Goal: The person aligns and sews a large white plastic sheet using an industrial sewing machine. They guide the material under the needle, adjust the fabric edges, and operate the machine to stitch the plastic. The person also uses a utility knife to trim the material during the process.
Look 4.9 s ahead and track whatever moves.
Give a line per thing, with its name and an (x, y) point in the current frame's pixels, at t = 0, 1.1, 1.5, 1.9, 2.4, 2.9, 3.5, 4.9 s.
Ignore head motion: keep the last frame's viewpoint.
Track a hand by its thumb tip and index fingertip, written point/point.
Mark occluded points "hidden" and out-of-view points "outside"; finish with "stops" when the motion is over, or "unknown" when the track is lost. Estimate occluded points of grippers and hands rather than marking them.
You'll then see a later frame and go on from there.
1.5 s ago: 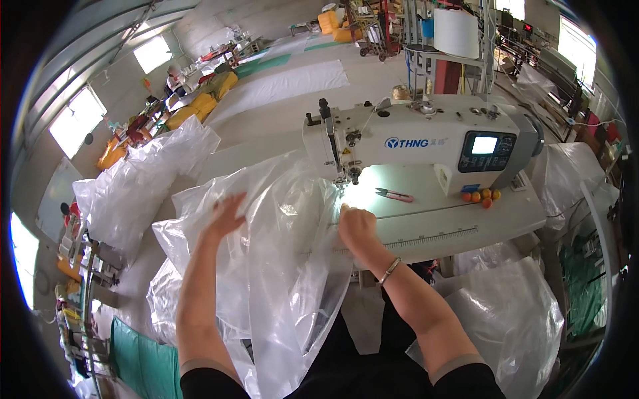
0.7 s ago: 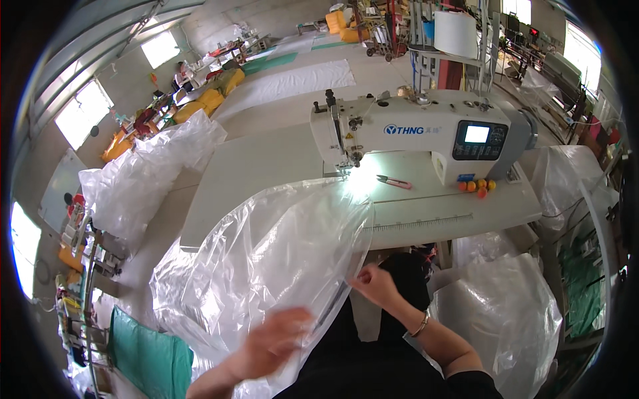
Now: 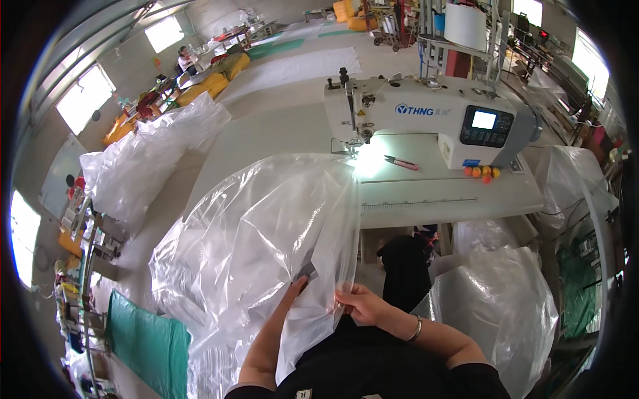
large translucent white plastic sheet: (260, 257) (244, 225) (244, 230) (251, 241) (258, 254) (260, 244) (267, 237) (268, 238)
left hand: (297, 277)/(291, 273) (246, 188)/(246, 180) (319, 301)/(320, 297) (280, 316)/(284, 306) (322, 337)/(331, 319) (360, 214)/(361, 196) (352, 177)/(353, 166) (352, 174)/(356, 165)
right hand: (338, 289)/(331, 297) (322, 213)/(319, 191) (308, 184)/(301, 169) (325, 314)/(320, 295) (347, 260)/(332, 257) (350, 263)/(339, 265) (374, 199)/(379, 197) (361, 172)/(367, 170)

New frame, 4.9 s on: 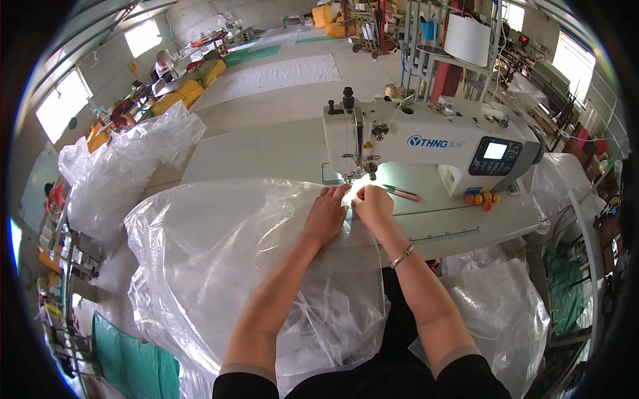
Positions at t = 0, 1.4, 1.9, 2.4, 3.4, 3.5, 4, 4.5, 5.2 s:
large translucent white plastic sheet: (255, 279) (251, 284) (251, 283) (249, 281) (252, 273) (251, 274) (250, 284) (246, 286) (257, 311)
left hand: (345, 205)/(348, 194) (338, 205)/(345, 196) (345, 206)/(346, 198) (342, 209)/(347, 200) (340, 209)/(340, 199) (339, 224)/(342, 209) (294, 354)/(287, 333) (311, 360)/(316, 349) (337, 360)/(339, 355)
right hand: (353, 200)/(360, 197) (360, 230)/(363, 221) (356, 230)/(362, 224) (348, 227)/(349, 222) (349, 231)/(350, 223) (348, 225)/(349, 216) (360, 272)/(360, 258) (317, 325)/(319, 325) (333, 384)/(343, 375)

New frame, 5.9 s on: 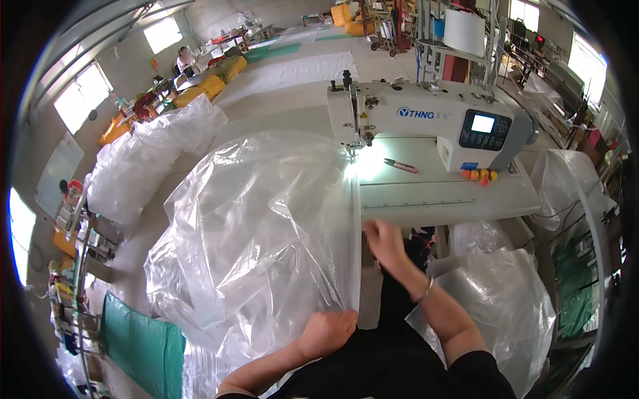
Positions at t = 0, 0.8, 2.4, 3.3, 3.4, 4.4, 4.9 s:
large translucent white plastic sheet: (260, 249) (258, 233) (266, 244) (265, 245) (266, 245) (263, 223) (261, 218)
left hand: (355, 321)/(349, 322) (349, 290)/(345, 291) (312, 287)/(316, 283) (361, 302)/(363, 300) (360, 304)/(362, 302) (350, 279)/(350, 276) (353, 229)/(354, 228)
right hand: (362, 229)/(364, 229) (361, 194)/(364, 194) (332, 290)/(342, 290) (316, 283)/(314, 278) (317, 284)/(316, 278) (357, 218)/(360, 209) (358, 182)/(361, 184)

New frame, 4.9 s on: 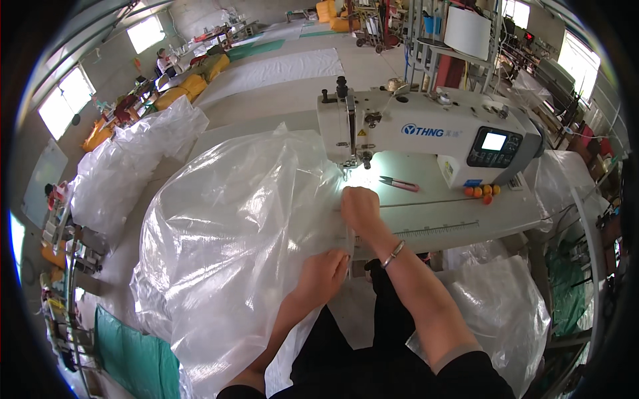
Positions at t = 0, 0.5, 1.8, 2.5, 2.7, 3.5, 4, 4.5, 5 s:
large translucent white plastic sheet: (243, 249) (244, 264) (246, 252) (245, 260) (245, 259) (245, 255) (251, 265) (244, 245) (246, 247)
left hand: (345, 260)/(345, 258) (358, 260)/(364, 252) (343, 223)/(343, 205) (337, 218)/(342, 209) (338, 219)/(349, 206) (338, 198)/(341, 188) (294, 187)/(301, 161) (354, 219)/(350, 195) (354, 223)/(350, 197)
right hand: (346, 201)/(349, 202) (365, 254)/(368, 246) (337, 279)/(340, 283) (349, 218)/(354, 202) (358, 225)/(357, 210) (347, 209)/(348, 196) (346, 202)/(348, 191) (365, 157)/(358, 169) (362, 156)/(359, 166)

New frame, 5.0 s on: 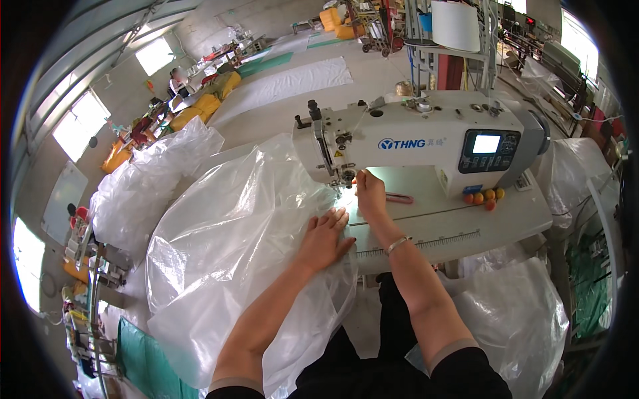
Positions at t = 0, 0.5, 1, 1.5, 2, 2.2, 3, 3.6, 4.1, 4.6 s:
large translucent white plastic sheet: (248, 264) (247, 273) (254, 276) (265, 300) (257, 308) (252, 292) (217, 286) (233, 276) (213, 282) (216, 266)
left hand: (350, 240)/(346, 214) (343, 225)/(340, 215) (228, 244)/(234, 225) (239, 335)/(241, 331) (305, 353)/(309, 335) (226, 352)/(225, 349) (147, 296)/(139, 286) (212, 359)/(210, 355) (228, 256)/(220, 235) (281, 311)/(282, 304)
right hand: (357, 171)/(356, 181) (355, 177)/(358, 186) (347, 216)/(346, 213) (363, 206)/(368, 201) (353, 300)/(351, 304) (356, 311)/(353, 317) (299, 387)/(298, 387) (328, 380)/(330, 372) (276, 290)/(253, 268) (260, 275)/(248, 251)

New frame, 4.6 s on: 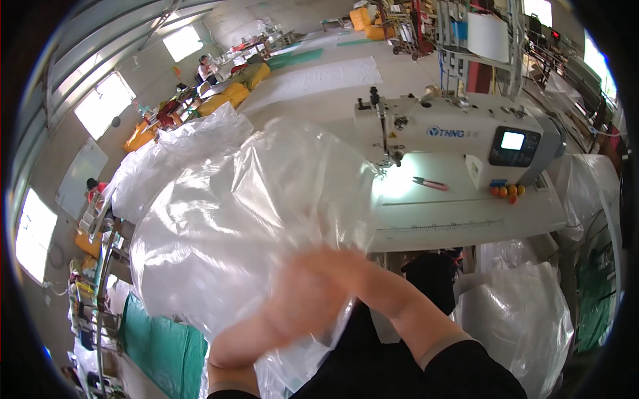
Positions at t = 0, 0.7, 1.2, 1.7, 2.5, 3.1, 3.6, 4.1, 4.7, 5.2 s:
large translucent white plastic sheet: (258, 234) (267, 259) (273, 267) (277, 266) (283, 255) (281, 254) (280, 257) (281, 253) (275, 256) (275, 257)
left hand: (331, 272)/(334, 264) (315, 340)/(319, 327) (346, 361)/(354, 339) (370, 244)/(370, 233) (374, 205)/(376, 192) (372, 206)/(378, 191) (372, 202)/(376, 192) (377, 199)/(374, 193) (312, 337)/(318, 320) (371, 223)/(375, 213)
right hand: (293, 251)/(284, 227) (357, 291)/(371, 271) (372, 287)/(357, 290) (371, 293)/(361, 302) (395, 256)/(396, 256) (380, 198)/(381, 192) (383, 219)/(384, 211) (382, 234)/(382, 221) (377, 218)/(376, 206) (381, 216)/(384, 200)

